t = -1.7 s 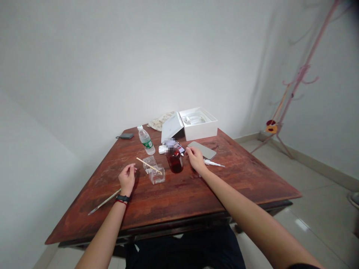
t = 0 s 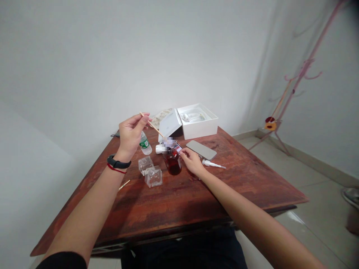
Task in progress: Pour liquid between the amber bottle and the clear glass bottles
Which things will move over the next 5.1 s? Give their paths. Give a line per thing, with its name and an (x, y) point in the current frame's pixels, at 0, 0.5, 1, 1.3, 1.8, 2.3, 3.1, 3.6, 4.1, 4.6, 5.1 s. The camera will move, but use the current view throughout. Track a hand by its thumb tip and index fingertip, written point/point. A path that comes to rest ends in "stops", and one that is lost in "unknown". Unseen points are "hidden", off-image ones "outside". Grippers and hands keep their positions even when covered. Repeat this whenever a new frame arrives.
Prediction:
thin wooden stick: (153, 126) (154, 128) (169, 146) (169, 149) (168, 148) (171, 150) (171, 150) (171, 150) (171, 150) (171, 150) (164, 153)
square clear glass bottle: (154, 176) (154, 176) (154, 176) (154, 176) (154, 176) (154, 176) (152, 177) (167, 155) (187, 141) (189, 134) (187, 140)
amber bottle: (173, 163) (173, 163) (173, 163) (173, 163) (173, 163) (173, 163) (173, 163) (173, 163) (173, 163) (175, 159) (166, 168)
left hand: (148, 115)/(149, 114) (149, 115)/(150, 115) (171, 142)/(170, 141) (170, 146)/(170, 149) (167, 143)/(168, 142) (141, 179)/(138, 166) (155, 185)/(149, 162) (168, 162)/(160, 137) (161, 136)/(160, 124) (174, 163)/(169, 139) (167, 171)/(168, 151)
right hand: (180, 152)/(179, 156) (180, 154)/(179, 156) (179, 154)/(178, 156) (179, 155)/(178, 156) (179, 156)/(177, 154) (189, 146)/(190, 146) (176, 164)/(181, 168) (173, 169)/(173, 151) (189, 148)/(189, 138) (194, 137)/(191, 132) (192, 142)/(188, 138)

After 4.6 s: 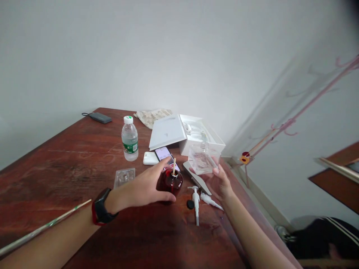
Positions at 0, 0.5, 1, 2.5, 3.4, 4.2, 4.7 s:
thin wooden stick: (174, 170) (164, 178) (156, 182) (154, 191) stops
square clear glass bottle: (203, 158) (199, 167) (188, 177) (184, 191) (179, 189) stops
amber bottle: (170, 183) (156, 195) stops
left hand: (176, 200)/(173, 156) (163, 213)/(170, 176) (156, 185)/(161, 173) (140, 182)/(163, 183) (138, 180)/(162, 180) (137, 180)/(161, 180) (136, 182)/(160, 183)
right hand: (212, 168)/(204, 156) (209, 176)/(199, 163) (200, 189)/(188, 170) (196, 211)/(186, 182) (191, 203)/(181, 176) stops

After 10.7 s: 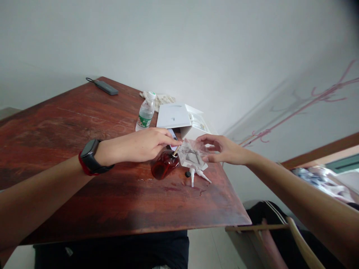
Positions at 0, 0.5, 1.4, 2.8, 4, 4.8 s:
left hand: (165, 144)/(184, 146) (164, 143)/(184, 146) (164, 143)/(185, 146) (163, 144)/(184, 147) (168, 145)/(185, 148) (171, 147)/(185, 150)

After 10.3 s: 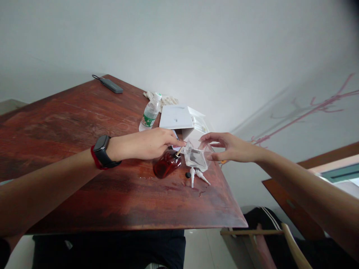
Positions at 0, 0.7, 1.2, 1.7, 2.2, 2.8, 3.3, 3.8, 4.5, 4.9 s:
left hand: (171, 145)/(189, 151) (172, 145)/(189, 150) (169, 145)/(187, 149) (171, 145)/(187, 149) (172, 146)/(188, 150) (170, 146)/(188, 150) (171, 146)/(189, 150) (173, 148)/(185, 152) (182, 145)/(183, 146) (187, 135)/(188, 135)

